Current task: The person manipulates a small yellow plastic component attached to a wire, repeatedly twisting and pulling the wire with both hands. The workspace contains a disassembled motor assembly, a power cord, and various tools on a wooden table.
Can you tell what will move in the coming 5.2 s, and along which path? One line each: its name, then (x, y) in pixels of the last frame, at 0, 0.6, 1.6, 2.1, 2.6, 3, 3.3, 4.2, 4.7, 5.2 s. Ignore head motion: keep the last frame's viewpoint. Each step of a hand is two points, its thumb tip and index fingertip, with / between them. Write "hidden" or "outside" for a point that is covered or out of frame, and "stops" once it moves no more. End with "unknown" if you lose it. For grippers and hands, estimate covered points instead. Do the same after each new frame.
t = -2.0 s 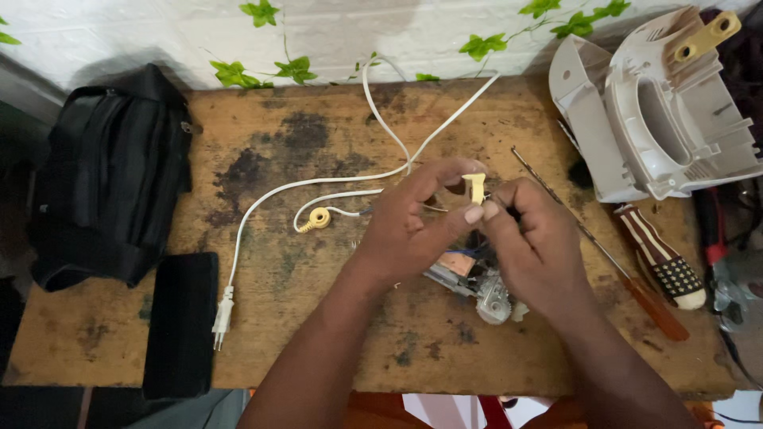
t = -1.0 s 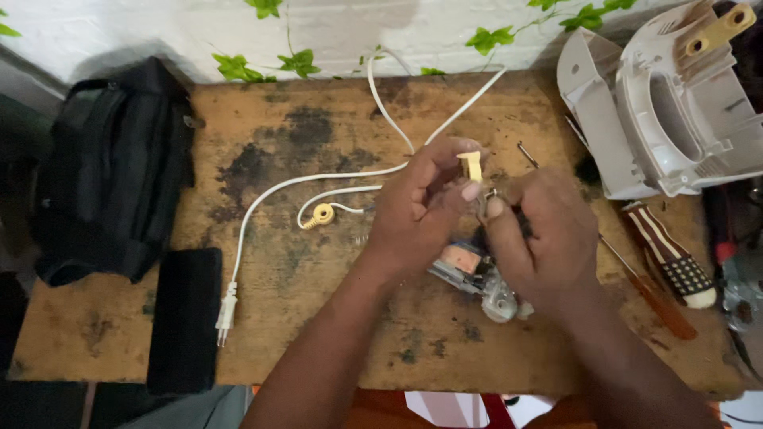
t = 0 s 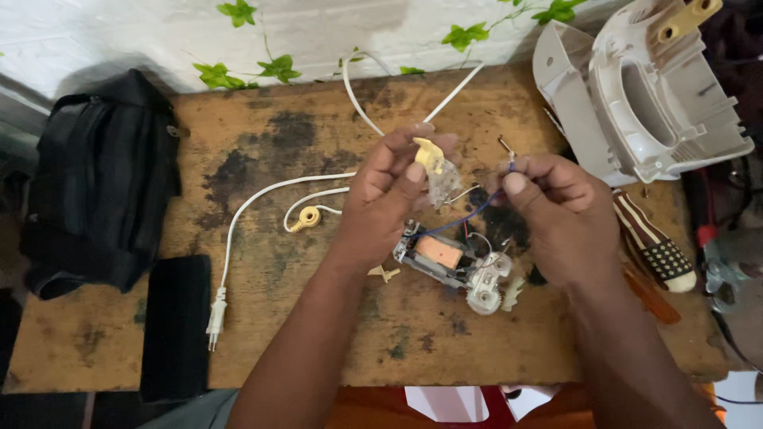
clear plastic switch with yellow knob: (438, 173) (419, 184) (444, 178) (446, 179) stops
blue wire: (475, 213) (449, 255) (433, 258) (434, 258) (430, 262) (426, 270) (424, 268) (438, 257) (449, 250) (449, 250)
left hand: (418, 165)/(424, 129) (411, 184)/(413, 160) (430, 188)/(433, 156) (428, 188)/(436, 155) (425, 181)/(431, 148) (423, 176)/(438, 150) (432, 180)/(443, 153) (433, 186)/(439, 151) (425, 181)/(433, 145) (426, 183)/(434, 146)
right hand: (507, 178)/(509, 172) (509, 242)/(504, 229) (456, 213)/(452, 205) (451, 215)/(461, 209) (444, 223)/(453, 222) (447, 232)/(453, 230) (451, 226)/(452, 213) (463, 216)/(464, 206) (488, 208)/(483, 203) (464, 218)/(464, 219)

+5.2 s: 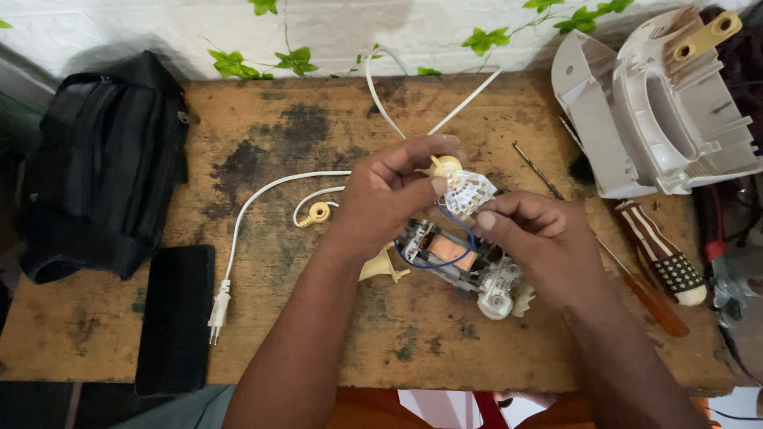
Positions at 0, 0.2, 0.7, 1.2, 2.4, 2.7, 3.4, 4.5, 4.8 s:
clear plastic switch with yellow knob: (460, 186) (460, 186) (459, 187) (455, 188) (465, 199) (466, 203) (468, 207) (460, 199) (460, 198)
left hand: (444, 185)/(454, 147) (446, 183)/(454, 145) (446, 184)/(448, 140) (441, 184)/(444, 149) (454, 194)/(463, 162) (457, 198)/(468, 168) (458, 205)/(473, 172) (444, 192)/(453, 160) (445, 191)/(454, 159)
right hand: (479, 222)/(478, 223) (480, 221)/(477, 221) (487, 211)/(480, 212) (591, 162)/(580, 158) (493, 208)/(488, 198) (492, 204)/(494, 208) (486, 208)/(490, 214) (529, 239)/(516, 231) (531, 242)/(522, 235)

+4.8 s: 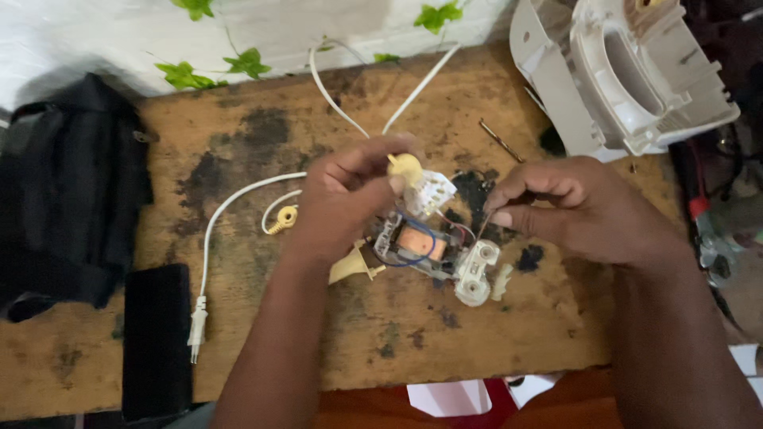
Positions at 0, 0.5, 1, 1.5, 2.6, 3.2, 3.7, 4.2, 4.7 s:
left hand: (404, 180)/(410, 146) (413, 186)/(424, 153) (412, 184)/(419, 153) (399, 172)/(401, 137) (396, 170)/(400, 134) (400, 175)/(402, 139) (402, 175)/(406, 137) (411, 173)/(408, 133) (407, 171)/(402, 130)
right hand: (499, 223)/(490, 217) (497, 220)/(468, 185) (488, 228)/(457, 189) (498, 245)/(486, 245) (481, 234)/(482, 234) (485, 234)/(463, 211) (480, 230)/(465, 219) (461, 203)/(451, 197) (455, 207)/(448, 201)

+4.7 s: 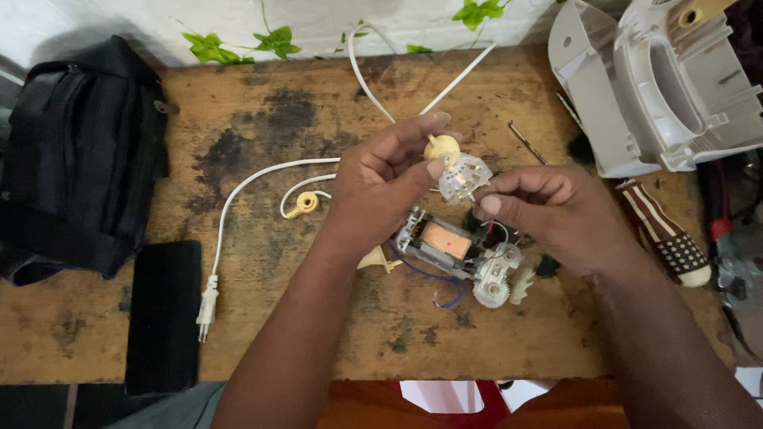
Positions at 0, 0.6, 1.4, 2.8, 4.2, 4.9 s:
clear plastic switch with yellow knob: (457, 169) (463, 167) (457, 160) (453, 153) stops
left hand: (440, 166)/(439, 123) (446, 166)/(443, 123) (461, 170)/(427, 91) (463, 165)/(416, 91) (462, 165)/(440, 162) (452, 163)/(437, 164)
right hand: (482, 206)/(475, 200) (477, 204)/(476, 208) (470, 194)/(464, 194) (472, 187)/(474, 200) (474, 187)/(471, 193) (466, 184)/(472, 179)

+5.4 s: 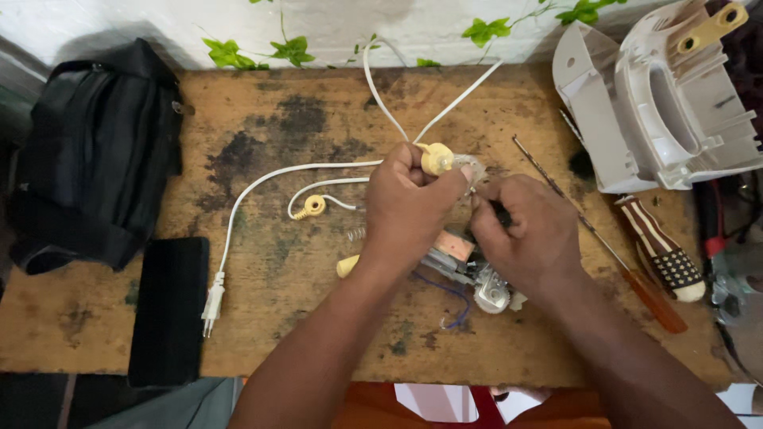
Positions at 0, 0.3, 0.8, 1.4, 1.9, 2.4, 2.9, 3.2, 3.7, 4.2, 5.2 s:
clear plastic switch with yellow knob: (454, 164) (454, 167) (453, 168) (452, 170) (451, 172) (457, 170) (463, 172) (466, 175) (463, 171) (469, 165) (474, 167)
left hand: (465, 172)/(448, 173) (466, 171)/(446, 172) (456, 174)/(444, 172) (455, 176)/(440, 174) (454, 177)/(442, 173) (463, 176)/(442, 171) (466, 188)/(447, 167) (471, 198)/(450, 164) (476, 190)/(450, 163) (463, 174)/(446, 132) (413, 170)/(424, 155)
right hand: (477, 198)/(483, 194) (478, 203)/(485, 203) (476, 203)/(481, 201) (476, 208)/(476, 205) (474, 211)/(473, 206) (480, 202)/(475, 208) (477, 205)/(480, 219) (472, 209)/(478, 223) (475, 205)/(477, 214) (478, 189)/(480, 193) (486, 203)/(485, 202)

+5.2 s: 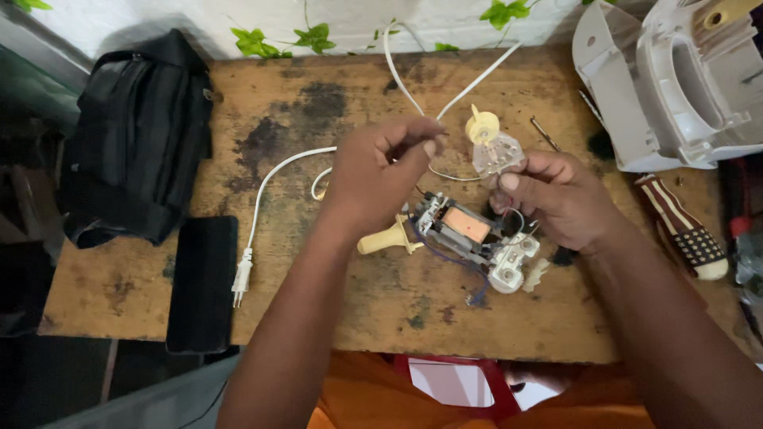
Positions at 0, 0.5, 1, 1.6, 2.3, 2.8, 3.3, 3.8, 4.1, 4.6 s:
clear plastic switch with yellow knob: (492, 145) (492, 149) (479, 152) (465, 150) (465, 157) (464, 157) (461, 157) (463, 158) stops
left hand: (432, 144)/(443, 131) (454, 145)/(457, 107) (469, 169)/(451, 114) (462, 166)/(453, 142) (478, 180)/(465, 146) (477, 180)/(459, 147) (471, 177)/(462, 149) (472, 175)/(461, 146) (475, 174)/(471, 147) (470, 170)/(460, 96)
right hand: (503, 181)/(503, 180) (502, 182)/(501, 181) (496, 183)/(500, 188) (482, 179)/(485, 179) (499, 183)/(500, 192) (497, 180)/(497, 186) (492, 185)/(486, 181) (497, 183)/(497, 183) (490, 178)/(485, 184) (484, 188)/(481, 192)

